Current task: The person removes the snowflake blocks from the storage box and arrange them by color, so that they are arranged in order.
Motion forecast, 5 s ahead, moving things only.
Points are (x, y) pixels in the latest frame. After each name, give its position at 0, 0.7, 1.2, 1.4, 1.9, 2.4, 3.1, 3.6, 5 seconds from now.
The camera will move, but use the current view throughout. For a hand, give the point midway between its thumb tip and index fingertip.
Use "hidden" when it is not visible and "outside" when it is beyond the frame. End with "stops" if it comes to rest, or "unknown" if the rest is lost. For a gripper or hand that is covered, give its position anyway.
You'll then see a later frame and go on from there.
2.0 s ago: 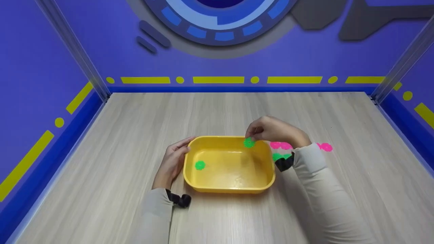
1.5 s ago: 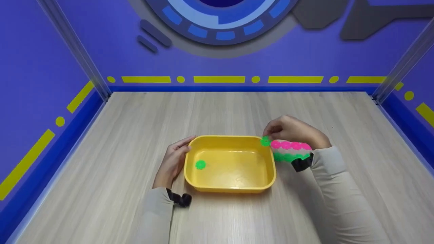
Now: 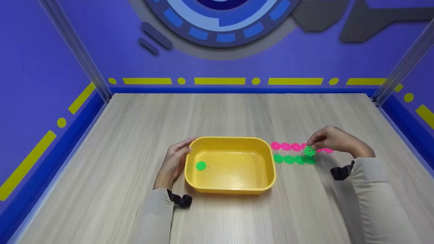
green snowflake block: (309, 151) (320, 159) stops
right hand: (312, 149) (322, 158) (323, 158) (323, 158) (321, 156) (313, 148) (290, 141) (266, 138) (212, 157)

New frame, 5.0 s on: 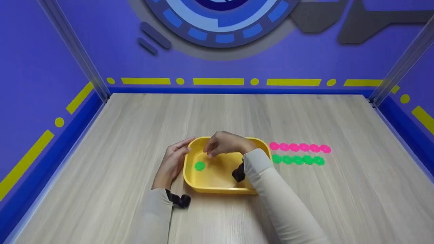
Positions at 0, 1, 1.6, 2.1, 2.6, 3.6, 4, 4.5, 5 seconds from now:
green snowflake block: (199, 166) (199, 166) (199, 166) (200, 167) (199, 166) (202, 166) (208, 160) (215, 155) (229, 148)
right hand: (210, 157) (202, 166) (202, 168) (203, 168) (203, 168) (205, 164) (210, 159) (218, 154) (232, 147)

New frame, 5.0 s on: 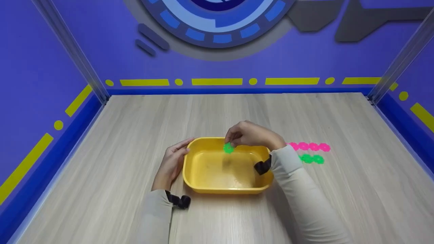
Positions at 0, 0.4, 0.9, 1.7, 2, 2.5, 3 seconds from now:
green snowflake block: (229, 148) (240, 145) (258, 140) (291, 142) (304, 145) (319, 151) (327, 155)
right hand: (231, 147) (243, 145) (261, 141) (295, 142) (307, 145) (322, 149) (329, 153)

